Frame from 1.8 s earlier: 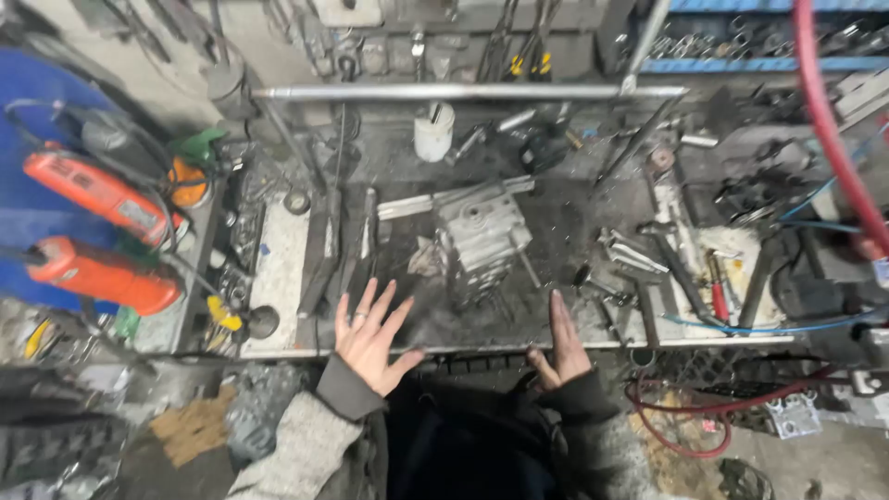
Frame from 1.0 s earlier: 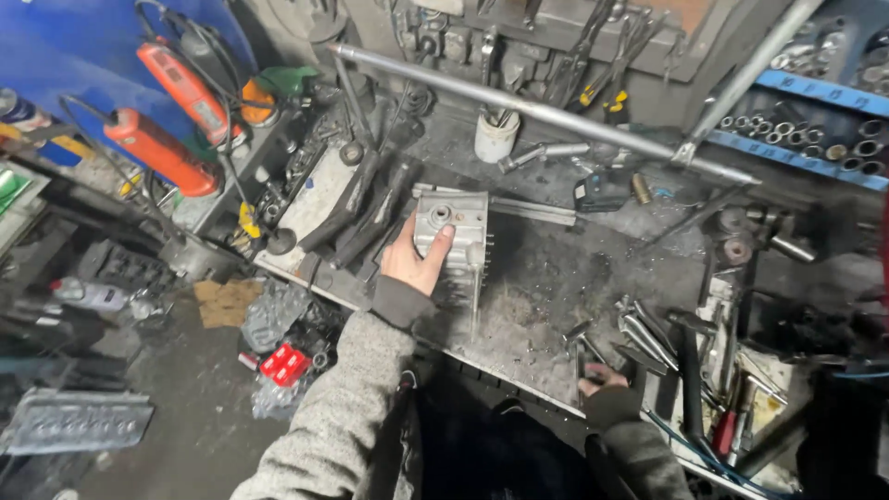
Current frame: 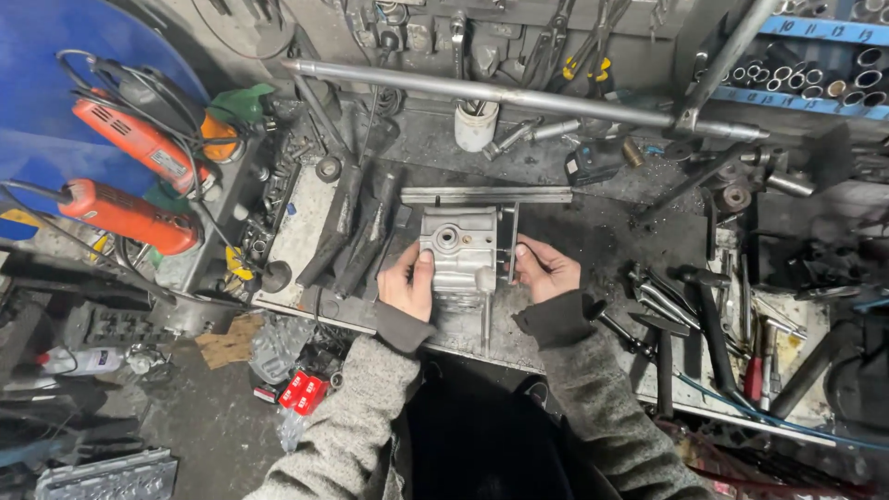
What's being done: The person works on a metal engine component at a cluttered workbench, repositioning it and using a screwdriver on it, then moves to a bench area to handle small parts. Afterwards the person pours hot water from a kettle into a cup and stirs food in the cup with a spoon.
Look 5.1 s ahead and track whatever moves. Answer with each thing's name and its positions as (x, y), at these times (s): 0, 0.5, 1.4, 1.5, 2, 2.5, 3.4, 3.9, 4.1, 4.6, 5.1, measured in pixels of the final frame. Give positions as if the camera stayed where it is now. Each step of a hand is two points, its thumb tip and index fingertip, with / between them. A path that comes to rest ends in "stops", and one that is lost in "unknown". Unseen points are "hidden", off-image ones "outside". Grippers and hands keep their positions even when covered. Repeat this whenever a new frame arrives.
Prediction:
dark metal plate with bolts: (514, 243) (518, 253) (515, 250) (517, 249) (516, 250) (529, 252) (512, 265) (510, 280) (509, 283) stops
left hand: (425, 253)/(425, 242) (424, 255)/(417, 258) (431, 260)/(423, 256) (433, 260)/(423, 255) (431, 259)/(425, 268) (433, 268)/(415, 256) (435, 288)/(437, 280) (445, 301)/(432, 279) (450, 301)/(441, 283) (446, 301)/(438, 283) (457, 316)/(440, 296)
right hand: (520, 250)/(515, 237) (535, 268)/(527, 254) (522, 265)/(521, 249) (523, 265)/(523, 249) (520, 264)/(518, 251) (534, 265)/(533, 249) (517, 272)/(518, 260) (516, 282)/(516, 272) (513, 284)/(512, 274) (510, 283)/(509, 272) (508, 288)/(506, 279)

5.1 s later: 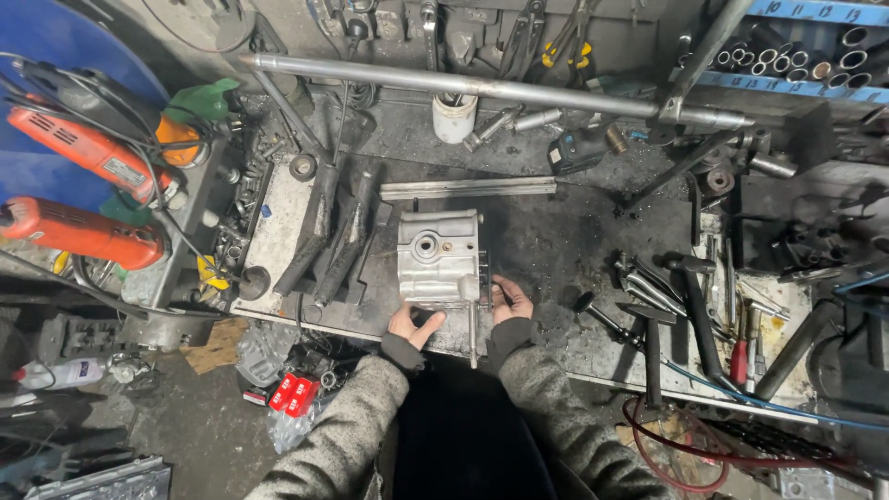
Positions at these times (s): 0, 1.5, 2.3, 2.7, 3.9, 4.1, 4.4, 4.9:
dark metal plate with bolts: (489, 281) (487, 284) (498, 281) (500, 280) (496, 265) stops
left hand: (442, 316)/(425, 295) (450, 314)/(439, 306) (452, 318)/(446, 289) (451, 316)/(445, 292) (438, 319)/(422, 275) (441, 312)/(423, 270) (445, 305)/(401, 251) (442, 304)/(401, 248)
right hand: (494, 283)/(492, 273) (493, 268)/(489, 277) (494, 279)/(492, 276) (497, 274)/(496, 273) (503, 252)/(497, 258) (501, 250)/(502, 255) (500, 253)/(500, 258) (497, 257)/(497, 259)

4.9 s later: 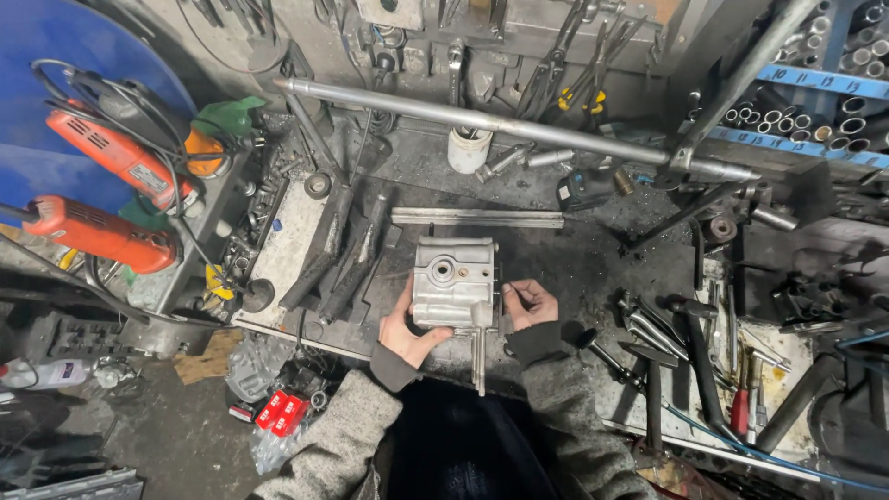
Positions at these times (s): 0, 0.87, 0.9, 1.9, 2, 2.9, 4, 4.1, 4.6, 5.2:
left hand: (453, 330)/(414, 272) (453, 331)/(419, 276) (454, 332)/(420, 276) (452, 332)/(417, 280) (452, 332)/(419, 279) (452, 331)/(420, 284) (439, 323)/(417, 284) (439, 322)/(417, 284) (443, 323)/(422, 285) (437, 322)/(425, 288)

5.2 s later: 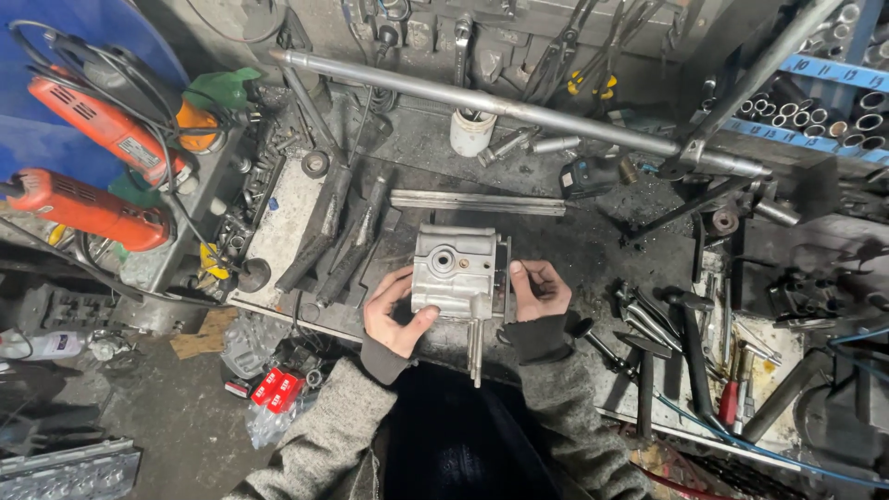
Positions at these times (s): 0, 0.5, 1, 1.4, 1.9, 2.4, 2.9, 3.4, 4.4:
dark metal plate with bolts: (508, 278) (516, 300) (540, 307) (525, 312) (541, 319) hidden hidden hidden hidden
thin steel rod: hidden hidden hidden hidden (387, 275) (373, 321) (299, 469) outside outside
left hand: (437, 309)/(425, 273) (408, 268)/(408, 245) (417, 272)/(419, 250) (417, 269)/(414, 245) (363, 256)/(369, 268) (358, 335)/(370, 319) (294, 479)/(315, 490) outside outside
right hand: (517, 264)/(516, 268) (548, 277)/(501, 270) (593, 291)/(522, 268) (572, 281)/(504, 285) (535, 326)/(542, 316) (528, 305)/(527, 293) (393, 435)/(388, 427) outside outside

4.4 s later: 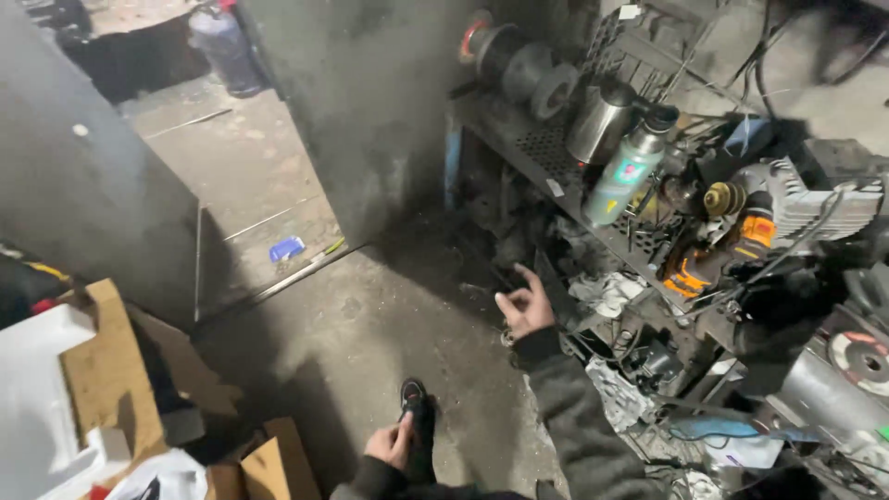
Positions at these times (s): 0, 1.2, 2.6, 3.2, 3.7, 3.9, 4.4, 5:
thin steel rod: (407, 410) (447, 101) (519, 134) (517, 145) (519, 138) (520, 135) stops
left hand: (410, 417)/(414, 438) (443, 63)/(454, 70) (528, 117)/(530, 127) (529, 121)/(531, 132) (531, 117)/(534, 128) stops
right hand: (500, 292)/(517, 262) (468, 127)/(459, 121) (518, 144)/(514, 142) (515, 158)/(510, 160) (518, 151)/(513, 149) (518, 146)/(517, 147) (519, 139)/(517, 140) (518, 134)/(521, 134)

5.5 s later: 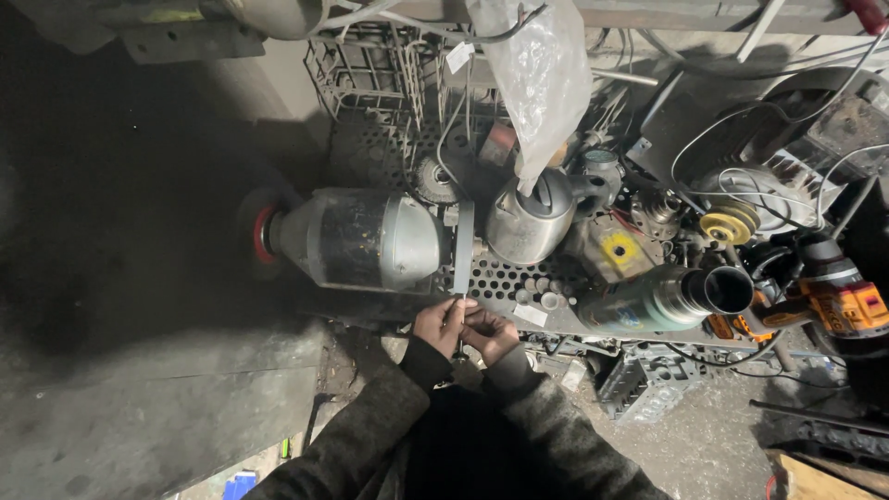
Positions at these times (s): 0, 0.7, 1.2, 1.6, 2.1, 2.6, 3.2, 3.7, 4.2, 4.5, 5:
thin steel rod: (463, 325) (463, 326) (463, 326) (463, 328) (459, 327) (461, 328) (461, 329) (482, 340) (499, 366) (470, 338) (468, 310)
left hand: (461, 304)/(471, 303) (462, 305)/(474, 304) (464, 305)/(473, 305) (461, 305)/(469, 303) (461, 304)/(469, 304) (461, 306)/(470, 305) (461, 306)/(470, 305) (478, 338)/(492, 328) (491, 368)/(507, 346) (466, 333)/(480, 334) (464, 313)/(474, 307)
right hand: (459, 330)/(458, 323) (460, 327)/(459, 320) (460, 327)/(456, 324) (466, 327)/(457, 321) (460, 326)/(454, 319) (459, 325)/(457, 323) (461, 326)/(456, 321) (486, 358)/(477, 344) (494, 373)/(492, 360) (479, 361)/(474, 342) (464, 330)/(470, 327)

